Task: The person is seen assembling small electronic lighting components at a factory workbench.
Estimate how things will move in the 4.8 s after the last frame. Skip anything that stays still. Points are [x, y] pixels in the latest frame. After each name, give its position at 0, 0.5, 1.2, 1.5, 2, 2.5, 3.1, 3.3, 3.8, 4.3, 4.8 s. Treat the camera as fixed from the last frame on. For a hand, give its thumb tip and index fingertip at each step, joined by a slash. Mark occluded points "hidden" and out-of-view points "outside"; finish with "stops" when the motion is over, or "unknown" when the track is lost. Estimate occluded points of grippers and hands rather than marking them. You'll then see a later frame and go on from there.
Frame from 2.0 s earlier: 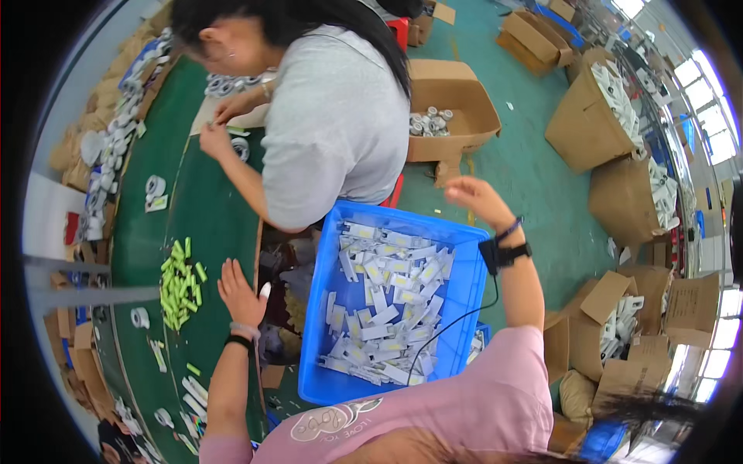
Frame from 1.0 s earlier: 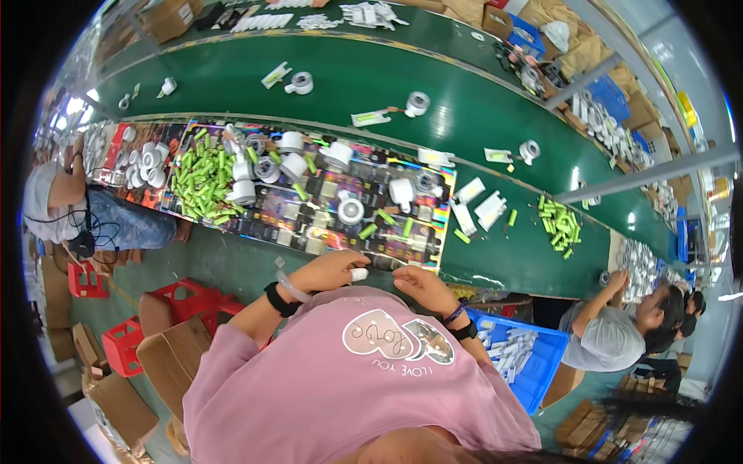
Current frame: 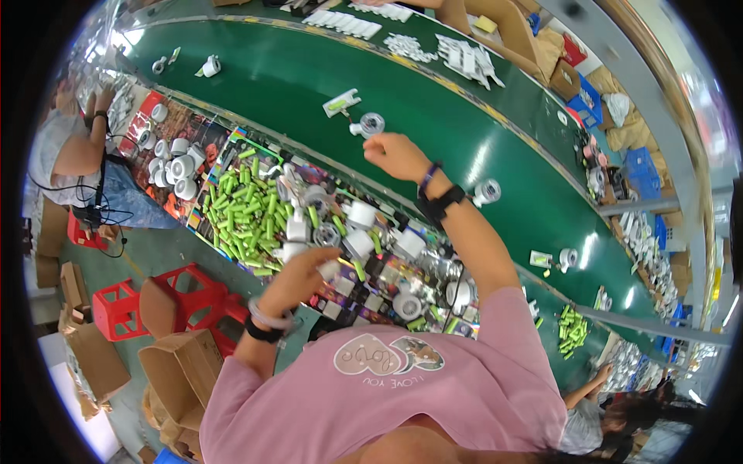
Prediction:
white round-head unit with wired battery handle: [360, 121] [351, 123] [389, 293] [421, 302] [452, 312] [451, 314] [449, 315] [451, 316] [451, 321] [452, 319] [442, 315]
left hand: [330, 270]/[337, 253] [312, 257]/[319, 246] [381, 305]/[382, 283] [426, 317]/[427, 289] [445, 326]/[455, 292] [443, 334]/[453, 302] [442, 337]/[453, 308] [444, 337]/[453, 310] [448, 343]/[460, 313] [445, 334]/[456, 308] [411, 304]/[422, 293]
right hand: [367, 155]/[368, 147] [344, 117]/[351, 121] [403, 329]/[398, 319] [454, 308]/[460, 301] [459, 324]/[469, 321] [453, 328]/[463, 326] [453, 330]/[460, 327] [454, 332]/[459, 330] [451, 330]/[461, 329] [450, 332]/[457, 331] [433, 333]/[438, 326]

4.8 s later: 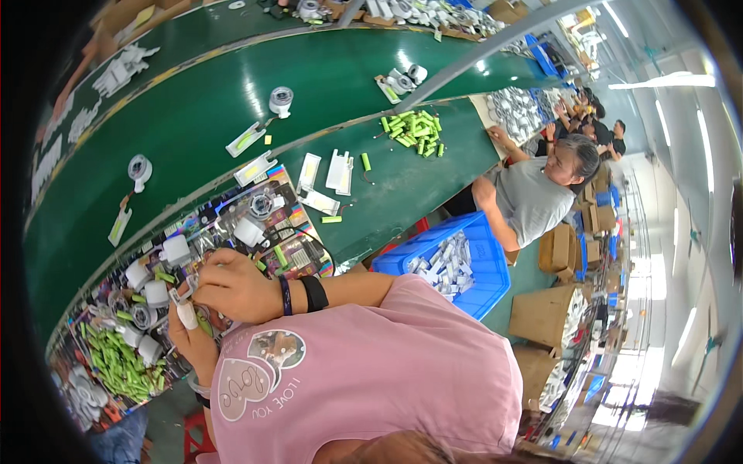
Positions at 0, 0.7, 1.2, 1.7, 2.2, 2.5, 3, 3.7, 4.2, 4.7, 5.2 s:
white round-head unit with wired battery handle: [188, 290] [175, 265] [160, 222] [168, 167] [148, 160] [141, 165] stops
white round-head unit with wired battery handle: [132, 191] [132, 191] [132, 191] [116, 207] [105, 204] [116, 251] [160, 273] [152, 286] [153, 279] [158, 282] [162, 287]
left hand: [184, 302]/[188, 282] [188, 267]/[191, 257] [138, 226]/[131, 209] [122, 238]/[113, 232] [122, 212]/[120, 212] [134, 248]/[134, 239] [180, 284]/[161, 258] [187, 279]/[173, 246] [195, 284]/[177, 247] stops
right hand: [212, 305]/[202, 299] [197, 266]/[191, 260] [165, 199]/[167, 193] [167, 152]/[171, 149] [159, 165]/[146, 145] [150, 238]/[144, 235] [203, 265]/[201, 251] [199, 269]/[188, 262] [198, 270]/[190, 264] [201, 274]/[194, 267] [201, 276]/[195, 272]

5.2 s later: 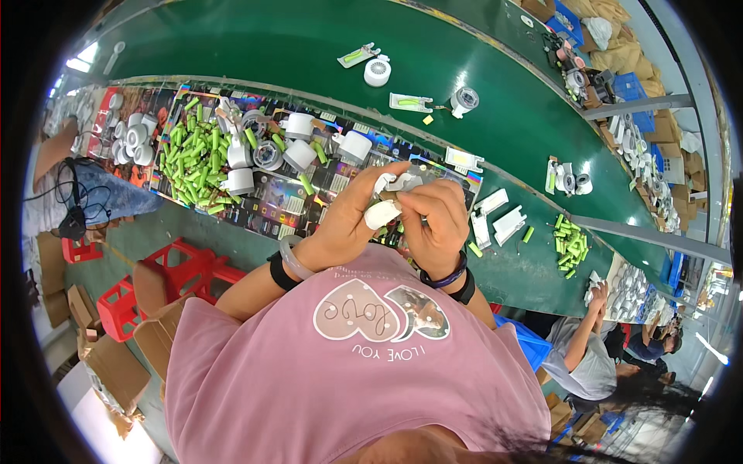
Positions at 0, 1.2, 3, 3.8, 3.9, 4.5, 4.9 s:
white round-head unit with wired battery handle: [394, 184] [402, 203] [384, 205] [392, 212] [390, 213] [393, 244] [399, 233]
left hand: [393, 208]/[403, 168] [395, 217]/[408, 190] [382, 219]/[393, 202] [393, 236]/[400, 197] [394, 238]/[401, 199] [395, 261]/[399, 238] [399, 244]/[403, 227]
right hand: [397, 202]/[404, 196] [404, 222]/[406, 215] [390, 225]/[391, 219] [397, 231]/[399, 223] [397, 232]/[399, 225] [388, 265]/[386, 219] [405, 244]/[393, 204]

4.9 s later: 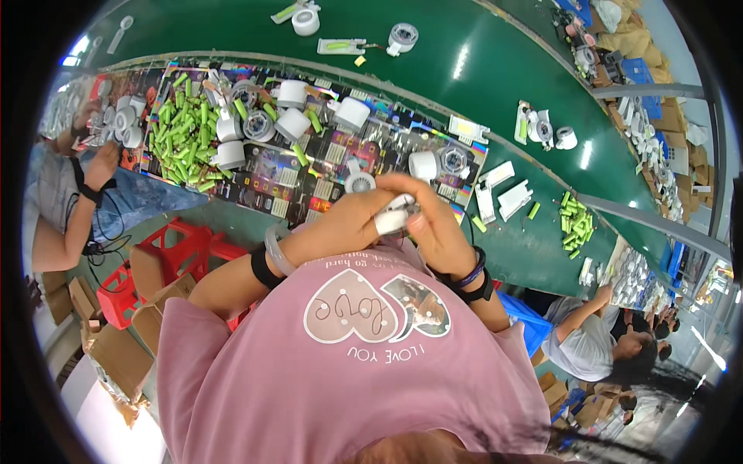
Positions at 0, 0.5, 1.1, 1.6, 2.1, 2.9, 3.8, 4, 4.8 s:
white round-head unit with wired battery handle: [402, 208] [313, 29] outside stops
white round-head unit with wired battery handle: [381, 44] [370, 33] [370, 69] [390, 134] [390, 180] [392, 182] [398, 183] [401, 187] [387, 160]
left hand: [400, 219]/[405, 200] [318, 39]/[322, 34] [363, 53]/[362, 25] [370, 149]/[378, 114] [381, 175]/[397, 164] [385, 202]/[395, 152] [398, 207]/[411, 163] [393, 201]/[411, 157] [375, 159]/[393, 149]
right hand: [408, 219]/[394, 174] [361, 64]/[361, 48] [375, 62]/[376, 65] [405, 168]/[400, 156] [410, 174]/[424, 170] [404, 195]/[411, 188] [403, 198]/[410, 192] [404, 202]/[411, 197] [393, 194]/[411, 180]

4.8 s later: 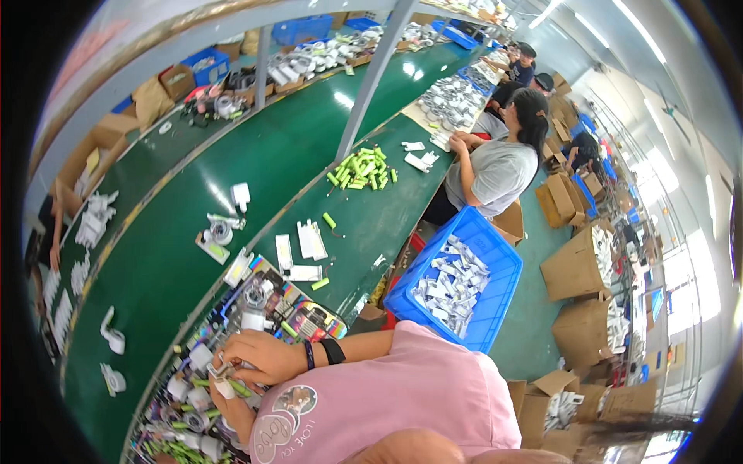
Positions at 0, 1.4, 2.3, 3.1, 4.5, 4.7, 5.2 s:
white round-head unit with wired battery handle: [221, 369] [236, 332] [156, 305] [135, 336] stops
white round-head unit with wired battery handle: [217, 237] [217, 237] [202, 266] [217, 326] [244, 366] [235, 361] [233, 357]
left hand: [219, 374]/[221, 354] [225, 351]/[232, 342] [168, 317]/[154, 319] [207, 311]/[204, 296] [229, 363]/[225, 345] [241, 364]/[225, 345] [254, 370]/[227, 347]
right hand: [239, 378]/[230, 365] [263, 339]/[232, 300] [193, 260]/[190, 257] [204, 293]/[200, 291] [247, 343]/[237, 333] [246, 350]/[238, 345] [250, 355]/[242, 355]

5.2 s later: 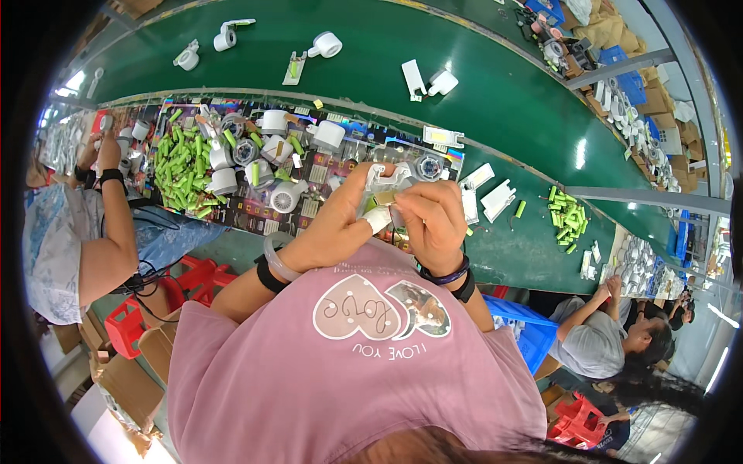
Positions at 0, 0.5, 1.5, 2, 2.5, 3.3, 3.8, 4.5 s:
white round-head unit with wired battery handle: [385, 182] [394, 188] [415, 184] [414, 178] [404, 169] [383, 182] [327, 95] [323, 36]
white round-head unit with wired white handle: [431, 82] [431, 82] [431, 82] [431, 82] [431, 82] [431, 82] [431, 82] [368, 38]
left hand: [383, 213]/[391, 169] [383, 218]/[396, 179] [376, 201]/[387, 177] [372, 191]/[384, 177] [400, 196]/[405, 182] [383, 196]/[393, 188] [336, 88]/[337, 84] [326, 71]/[338, 48]
right hand: [399, 202]/[403, 196] [399, 211]/[399, 204] [390, 210]/[393, 203] [388, 201]/[393, 198] [400, 199]/[407, 196] [387, 206]/[394, 199] [388, 111]/[391, 104] [363, 92]/[363, 90]

